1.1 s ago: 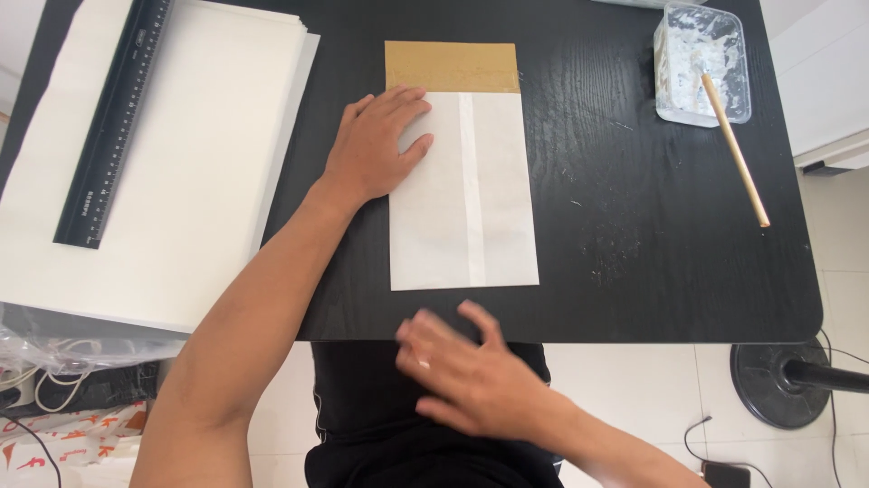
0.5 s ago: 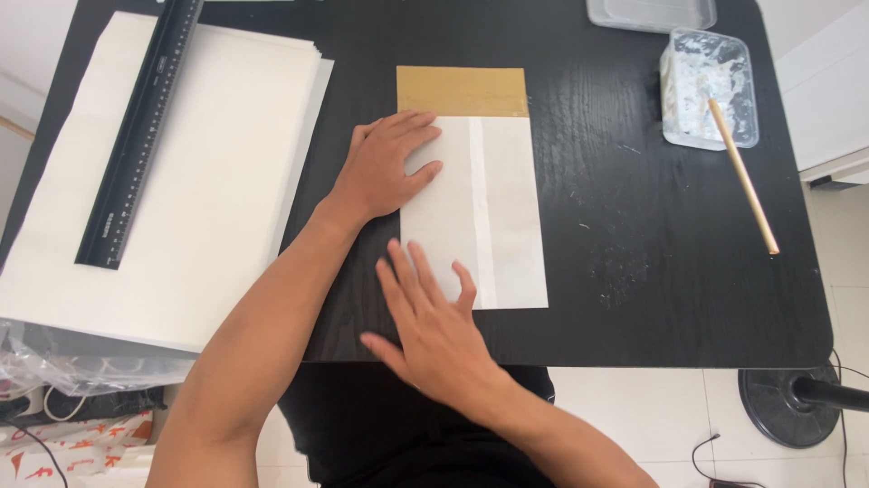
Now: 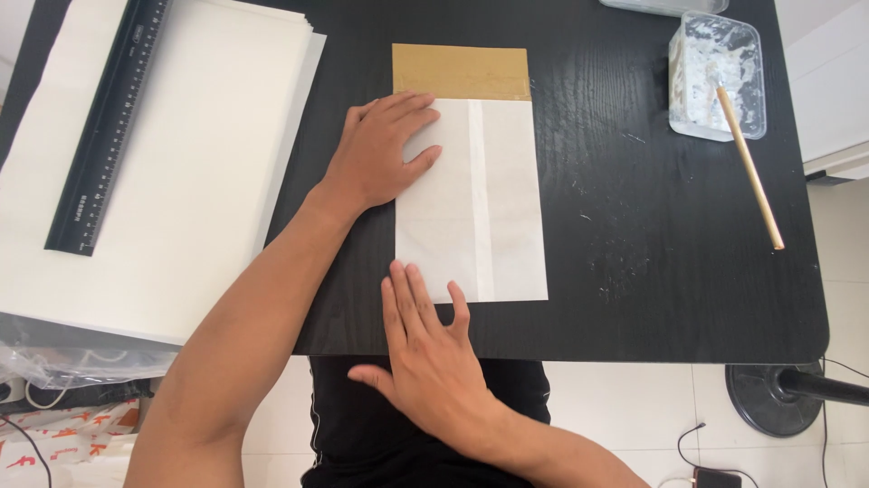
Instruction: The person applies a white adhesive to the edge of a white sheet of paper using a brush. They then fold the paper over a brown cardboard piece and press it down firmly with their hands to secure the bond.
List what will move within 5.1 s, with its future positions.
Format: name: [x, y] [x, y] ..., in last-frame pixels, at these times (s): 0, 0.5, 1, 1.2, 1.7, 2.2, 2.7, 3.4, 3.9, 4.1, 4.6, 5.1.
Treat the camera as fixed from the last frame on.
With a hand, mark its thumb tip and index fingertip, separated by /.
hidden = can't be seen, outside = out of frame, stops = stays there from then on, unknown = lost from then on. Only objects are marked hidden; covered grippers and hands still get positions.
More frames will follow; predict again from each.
left hand: [435, 147]/[435, 117] [435, 145]/[436, 115] [431, 146]/[433, 115] [439, 146]/[434, 115] [441, 149]/[443, 100] [453, 168]/[458, 133] [452, 155]/[460, 136] [481, 185]/[468, 138] [493, 224]/[492, 156] [494, 243]/[498, 166] [497, 300]/[521, 226] [504, 377]/[524, 328]
right hand: [347, 368]/[389, 280] [487, 273]/[522, 211] [515, 353]/[540, 300] [544, 296]/[566, 257] [460, 165]/[464, 122] [487, 120]/[474, 83] [503, 127]/[478, 86] [488, 128]/[479, 73] [491, 127]/[480, 76] [492, 128]/[479, 78] [500, 124]/[479, 84] [500, 126]/[474, 97]

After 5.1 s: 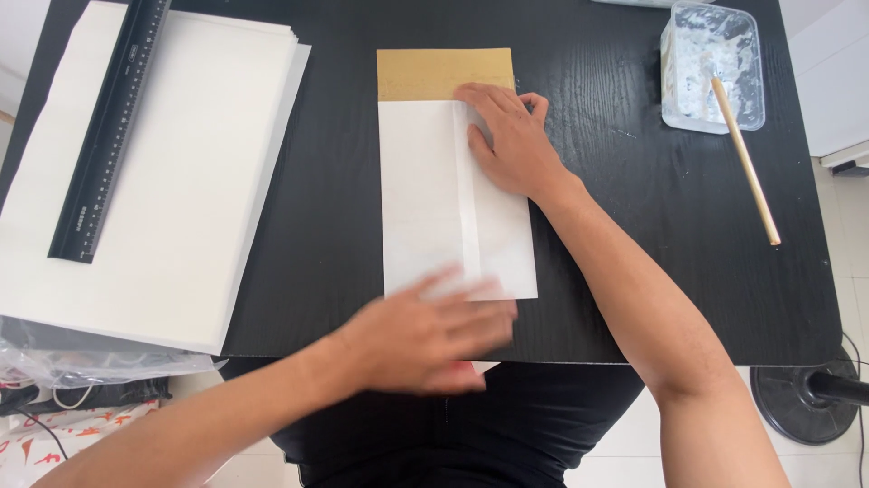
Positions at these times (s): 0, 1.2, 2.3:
left hand: [483, 383]/[504, 333] [371, 369]/[402, 280] [533, 327]/[542, 243]

